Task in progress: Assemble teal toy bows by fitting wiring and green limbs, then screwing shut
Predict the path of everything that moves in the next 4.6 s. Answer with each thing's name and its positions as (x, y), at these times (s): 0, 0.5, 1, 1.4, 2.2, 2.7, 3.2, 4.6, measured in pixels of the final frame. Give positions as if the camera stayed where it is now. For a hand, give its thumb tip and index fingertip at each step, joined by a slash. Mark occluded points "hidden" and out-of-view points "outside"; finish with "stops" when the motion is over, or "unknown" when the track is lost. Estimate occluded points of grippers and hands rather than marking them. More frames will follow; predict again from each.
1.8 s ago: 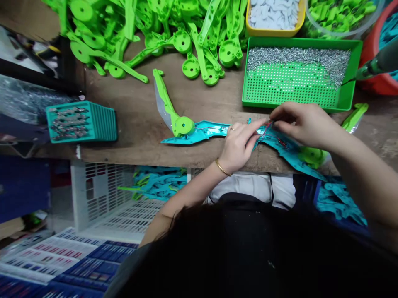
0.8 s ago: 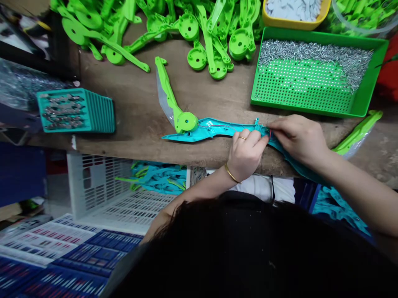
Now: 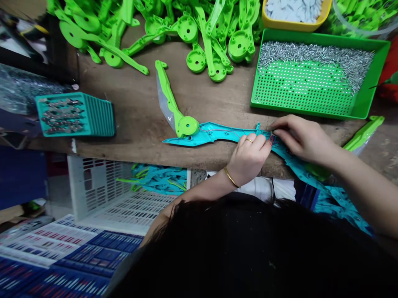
left hand: (270, 146)/(268, 144) (269, 147)/(269, 142) (267, 148)/(268, 141) (267, 147)/(268, 141) (265, 149)/(266, 148) (243, 141)/(243, 139) (255, 142)/(252, 139) (269, 147)/(270, 145)
right hand: (277, 133)/(270, 130) (275, 138)/(267, 132) (273, 138)/(271, 139) (274, 138)/(270, 139) (267, 137)/(272, 137) (267, 137)/(274, 138) (267, 137)/(272, 136) (280, 146)/(281, 140)

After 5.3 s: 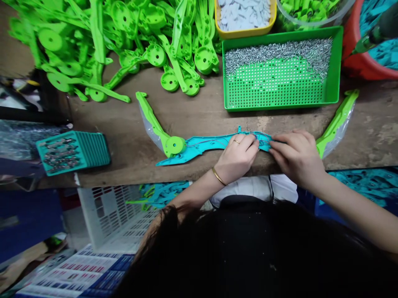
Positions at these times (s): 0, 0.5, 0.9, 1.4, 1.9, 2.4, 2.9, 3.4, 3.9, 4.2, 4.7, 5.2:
left hand: (259, 149)/(258, 144) (259, 149)/(259, 143) (259, 149)/(259, 142) (257, 150)/(261, 143) (257, 149)/(260, 143) (257, 149)/(261, 139) (258, 149)/(259, 142) (259, 146)/(258, 144) (260, 139)/(258, 142) (259, 139)/(257, 143) (257, 142)/(255, 141) (245, 149)/(244, 149)
right hand: (274, 151)/(269, 145) (276, 149)/(270, 144) (272, 160)/(266, 151) (282, 162)/(283, 153) (280, 162)/(282, 148) (268, 148)/(263, 145) (265, 143)/(266, 142) (263, 144)/(267, 144) (265, 138)/(266, 137) (275, 142)/(274, 137) (267, 146)/(264, 136) (260, 147)/(257, 139)

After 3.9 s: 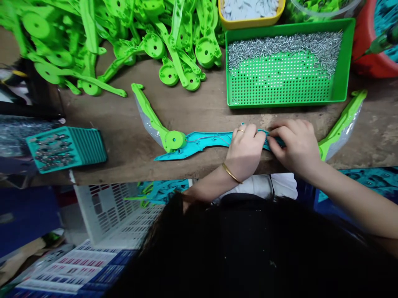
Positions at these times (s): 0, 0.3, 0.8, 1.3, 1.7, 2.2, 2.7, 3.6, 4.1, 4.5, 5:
left hand: (263, 137)/(260, 141) (262, 137)/(259, 141) (260, 140)/(257, 139) (248, 147)/(246, 147) (254, 144)/(251, 146) (251, 144)/(245, 137) (218, 145)/(223, 136) (232, 139)/(233, 140) (241, 145)/(241, 139) (229, 137)/(229, 137) (263, 153)/(264, 142)
right hand: (268, 136)/(269, 136) (279, 140)/(278, 135) (271, 145)/(268, 134) (263, 146)/(260, 137) (259, 144)/(259, 140) (257, 143)/(249, 134) (257, 141)/(247, 136) (263, 147)/(255, 145) (265, 141)/(251, 133) (265, 146)/(256, 140) (281, 142)/(278, 140)

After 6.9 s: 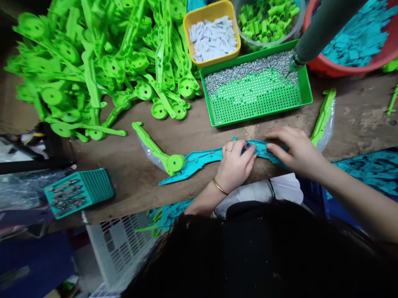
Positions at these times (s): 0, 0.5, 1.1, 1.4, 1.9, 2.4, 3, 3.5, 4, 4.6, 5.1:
left hand: (255, 154)/(255, 147) (254, 154)/(253, 151) (254, 151)/(253, 150) (251, 159)/(255, 151) (253, 164)/(250, 150) (255, 162)/(252, 149) (256, 145)/(255, 145) (255, 146)/(258, 147) (255, 149)/(256, 149) (250, 157)/(257, 151) (256, 164)/(253, 152)
right hand: (267, 145)/(264, 141) (284, 159)/(283, 154) (284, 164)/(281, 158) (264, 162)/(263, 155) (254, 150)/(253, 145) (267, 153)/(266, 150) (263, 150)/(265, 150) (262, 146)/(263, 146) (262, 144)/(263, 146) (270, 151)/(268, 149) (262, 158)/(260, 153)

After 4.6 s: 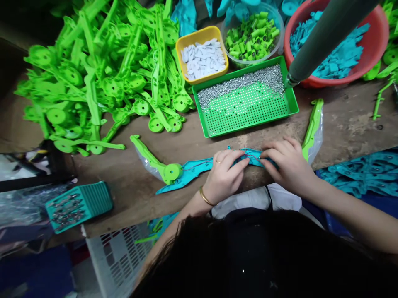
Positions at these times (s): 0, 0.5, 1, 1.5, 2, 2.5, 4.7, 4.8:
teal bow half with green limbs: (232, 159) (233, 160) (234, 161) (229, 166) (229, 165) (230, 169) stops
bare teal bow shell: hidden hidden hidden hidden hidden hidden (130, 114) (85, 117)
left hand: (243, 167)/(250, 161) (250, 174)/(246, 162) (248, 178)/(243, 166) (196, 182)/(196, 178) (206, 175)/(203, 167) (181, 130)/(168, 113) (77, 202)/(143, 160) (50, 234)/(117, 175)
right hand: (262, 161)/(261, 158) (256, 167)/(253, 162) (250, 167)/(248, 159) (241, 165)/(237, 156) (224, 176)/(222, 167) (183, 136)/(185, 131) outside outside

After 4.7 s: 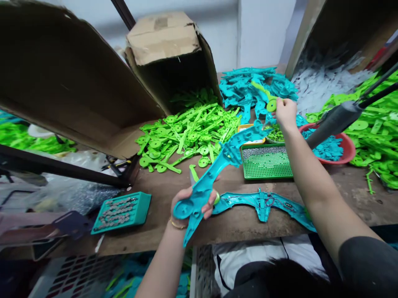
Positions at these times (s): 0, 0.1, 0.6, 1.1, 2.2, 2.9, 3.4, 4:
bare teal bow shell: (229, 153) (214, 151) (184, 145) (191, 142) (198, 132) (193, 133) (195, 135) (160, 114)
green limb with round hub: (267, 97) (283, 86) hidden hidden hidden hidden hidden hidden
small green plastic piece: hidden hidden hidden hidden (260, 138) (233, 176) (240, 192) (251, 194)
left hand: (191, 189)/(218, 178) (175, 203)/(206, 182) (179, 198)/(195, 173) (185, 178)/(205, 167) (201, 159)/(214, 151) (201, 162)/(212, 150) (201, 166)/(214, 156) (194, 172)/(211, 146)
right hand: (272, 98)/(270, 105) (276, 91)/(277, 93) (242, 135)/(246, 133) (279, 131)/(279, 130) (261, 136)/(258, 133) (238, 177)/(234, 176) (240, 191)/(236, 191) (258, 196)/(247, 193)

